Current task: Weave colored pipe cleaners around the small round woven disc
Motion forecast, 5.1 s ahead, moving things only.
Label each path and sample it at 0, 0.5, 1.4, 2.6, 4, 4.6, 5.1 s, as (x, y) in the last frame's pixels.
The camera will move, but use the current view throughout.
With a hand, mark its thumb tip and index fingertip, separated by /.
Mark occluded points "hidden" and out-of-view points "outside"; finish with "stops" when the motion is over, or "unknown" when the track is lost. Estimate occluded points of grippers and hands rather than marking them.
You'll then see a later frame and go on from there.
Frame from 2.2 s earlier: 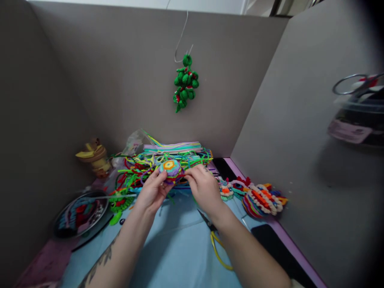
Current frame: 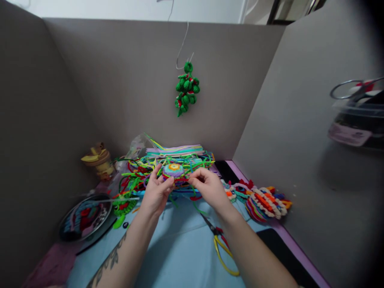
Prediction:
multicolored woven disc: (174, 171) (178, 173) (182, 186) (170, 178) (174, 179) (175, 180) (178, 182)
red pipe cleaner: (185, 178) (185, 178) (196, 187) (190, 169) (187, 169) (172, 157) (184, 163)
left hand: (176, 177)/(162, 163) (175, 178)/(169, 164) (188, 199)/(185, 174) (179, 187)/(166, 161) (180, 188)/(171, 165) (174, 176)/(176, 172) (184, 187)/(177, 168)
right hand: (189, 179)/(191, 181) (189, 178)/(191, 178) (190, 189)/(190, 186) (192, 175)/(190, 173) (184, 179)/(192, 189) (185, 179)/(182, 178) (181, 189)/(184, 189)

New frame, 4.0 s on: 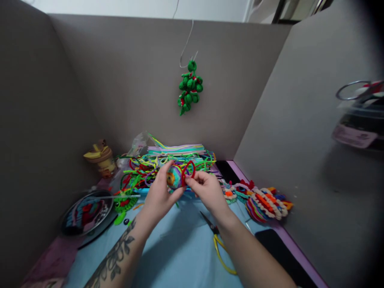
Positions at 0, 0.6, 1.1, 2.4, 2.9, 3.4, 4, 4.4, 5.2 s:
multicolored woven disc: (176, 177) (177, 178) (180, 180) (181, 173) (182, 174) (176, 177) (173, 176) (169, 174) (175, 174)
red pipe cleaner: (189, 167) (174, 155) (185, 162) (198, 166) (198, 165) (191, 168) (183, 164) (172, 161) (177, 160)
left hand: (181, 186)/(173, 162) (176, 174)/(177, 170) (185, 185)/(179, 166) (181, 182)/(174, 166) (177, 178)/(172, 168) (186, 185)/(175, 163) (182, 181)/(171, 165) (177, 175)/(163, 163) (180, 176)/(170, 165)
right hand: (185, 177)/(193, 187) (187, 177)/(184, 176) (183, 186)/(185, 187) (181, 183)/(182, 178) (183, 185)/(185, 184) unknown

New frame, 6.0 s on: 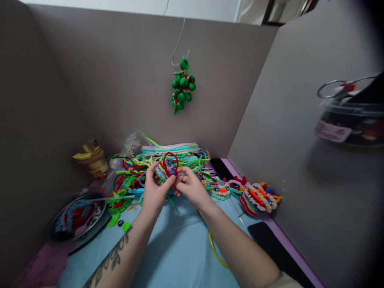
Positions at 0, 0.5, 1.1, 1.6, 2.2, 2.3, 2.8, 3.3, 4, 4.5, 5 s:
multicolored woven disc: (166, 173) (163, 171) (173, 175) (168, 173) (164, 171) (165, 171) (169, 171) (174, 177) (167, 172) (166, 174) (176, 177)
red pipe cleaner: (170, 160) (168, 161) (181, 169) (169, 163) (165, 163) (166, 163) (174, 166) (178, 175) (167, 169) (169, 173) (180, 175)
left hand: (173, 176)/(160, 163) (170, 172)/(158, 164) (180, 179)/(169, 166) (171, 173)/(165, 166) (165, 170)/(161, 167) (166, 170)/(161, 166) (173, 174)/(164, 166) (183, 183)/(173, 168) (168, 171)/(165, 168) (168, 172)/(161, 166) (183, 183)/(172, 166)
right hand: (175, 185)/(178, 176) (179, 192)/(180, 193) (185, 174)/(187, 176) (179, 180)/(181, 174) (178, 183)/(172, 185) (181, 183)/(174, 184) (185, 180)/(181, 177) (183, 180)/(182, 181) (178, 181)/(177, 182) (181, 192)/(181, 195) (187, 180)/(187, 182)

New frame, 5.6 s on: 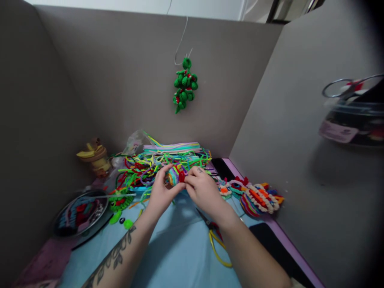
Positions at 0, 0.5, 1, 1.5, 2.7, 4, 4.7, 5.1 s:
multicolored woven disc: (176, 175) (176, 176) (173, 174) (174, 176) (178, 180) (180, 180) (181, 185) (181, 185)
red pipe cleaner: (182, 176) (182, 177) (173, 171) (174, 177) (178, 180) (182, 187) (185, 200) (188, 183)
left hand: (183, 183)/(174, 166) (184, 183)/(175, 165) (176, 176)/(169, 163) (174, 172)/(175, 168) (179, 177)/(177, 165) (179, 177)/(180, 169) (185, 186)/(183, 169) (185, 188)/(185, 172)
right hand: (187, 182)/(184, 188) (187, 177)/(184, 180) (182, 184)/(179, 179) (185, 180)/(179, 180) (185, 176)/(186, 171) (187, 177)/(187, 169) (183, 179)/(186, 180) (197, 167)/(197, 161)

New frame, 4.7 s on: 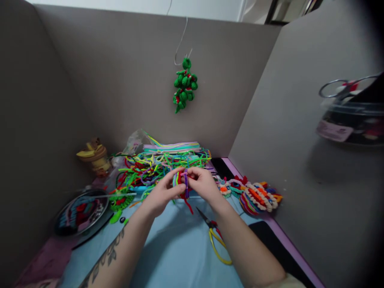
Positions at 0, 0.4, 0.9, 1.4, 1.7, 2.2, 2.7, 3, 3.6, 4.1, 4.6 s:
multicolored woven disc: (181, 184) (182, 184) (180, 184) (177, 177) (191, 190) (191, 183) (175, 171) (177, 173) (179, 176) (170, 171) (168, 170)
red pipe cleaner: (185, 198) (188, 183) (190, 180) (191, 169) (197, 175) (204, 171) (190, 160) (195, 159) (195, 162) (188, 164) (187, 165)
left hand: (185, 185)/(183, 169) (185, 187)/(185, 171) (181, 183)/(182, 169) (175, 178)/(177, 164) (182, 182)/(182, 167) (193, 187)/(188, 170) (174, 175)/(171, 160) (177, 176)/(175, 161) (182, 181)/(178, 164) (178, 175)/(166, 159) (176, 174)/(164, 160)
right hand: (183, 179)/(186, 179) (197, 166)/(197, 160) (194, 178)/(191, 180) (201, 173)/(198, 166) (196, 175)/(195, 176) (201, 165)/(203, 163) (192, 175)/(191, 170) (192, 170)/(193, 172) (188, 168)/(190, 173) (180, 177)/(177, 173) (172, 185)/(176, 174)

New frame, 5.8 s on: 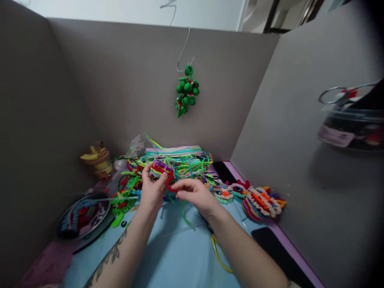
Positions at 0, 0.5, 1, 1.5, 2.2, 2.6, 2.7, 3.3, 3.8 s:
multicolored woven disc: (161, 171) (162, 169) (180, 177) (184, 184) (185, 185) (182, 183) (181, 181) (170, 175) (168, 174)
red pipe cleaner: (170, 184) (182, 206) (160, 215) (159, 223) (178, 219) (167, 217) (169, 201) (167, 198) (174, 210)
left hand: (168, 172)/(154, 164) (167, 172)/(155, 162) (183, 182)/(179, 165) (184, 186)/(184, 170) (186, 190)/(184, 170) (186, 188)/(182, 170) (185, 186)/(181, 169) (175, 175)/(167, 164) (173, 173)/(166, 163)
right hand: (175, 195)/(170, 192) (191, 220)/(184, 225) (189, 176)/(190, 172) (189, 182)/(190, 186) (183, 183)/(186, 186) (185, 187)/(188, 191) (184, 188)/(188, 192) (183, 194)/(174, 198) (180, 196)/(167, 197)

